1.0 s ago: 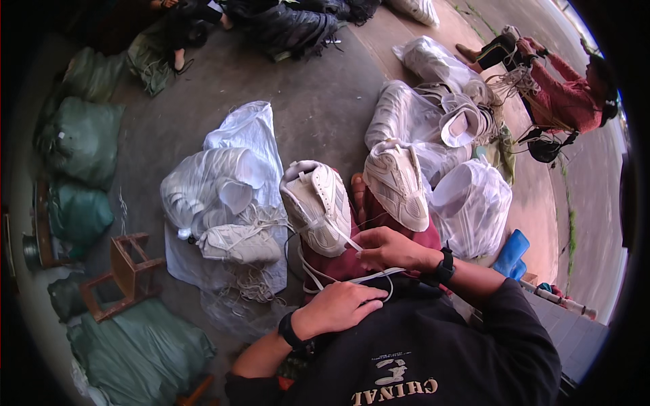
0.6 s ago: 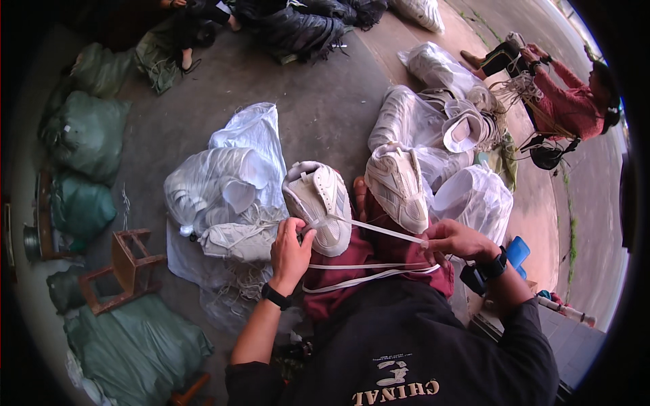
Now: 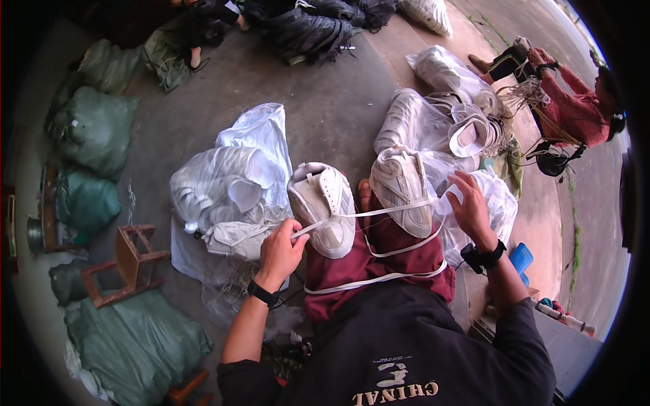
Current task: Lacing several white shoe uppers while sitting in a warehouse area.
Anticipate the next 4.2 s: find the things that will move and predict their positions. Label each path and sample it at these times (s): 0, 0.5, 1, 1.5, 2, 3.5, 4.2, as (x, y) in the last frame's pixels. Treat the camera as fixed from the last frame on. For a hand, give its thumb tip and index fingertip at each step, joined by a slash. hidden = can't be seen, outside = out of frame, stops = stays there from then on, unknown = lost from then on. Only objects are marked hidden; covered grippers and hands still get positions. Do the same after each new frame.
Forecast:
white flat shoelace: (340, 216) (304, 234) (284, 253) (264, 285) (264, 289) (234, 295) (254, 274)
white shoe upper: (323, 208) (324, 213) (330, 227) (335, 241) (336, 236) (332, 218) (346, 217)
left hand: (307, 233)/(301, 229) (237, 262)/(233, 263) (201, 297)/(199, 299) (169, 347)/(167, 346) (171, 353)/(166, 352) (143, 381)/(141, 381) (135, 365)/(129, 366)
right hand: (453, 194)/(453, 179) (336, 207)/(345, 165) unknown

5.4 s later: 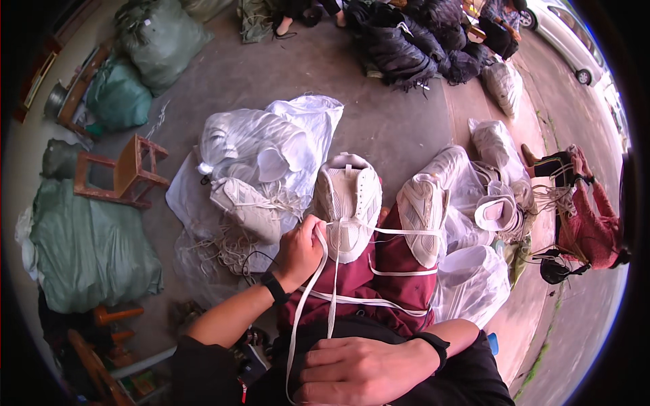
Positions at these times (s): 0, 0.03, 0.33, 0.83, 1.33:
right hand: outside/(321, 401) outside/(321, 400) outside/(318, 393) (324, 399)/(319, 388) (305, 336)/(297, 313)

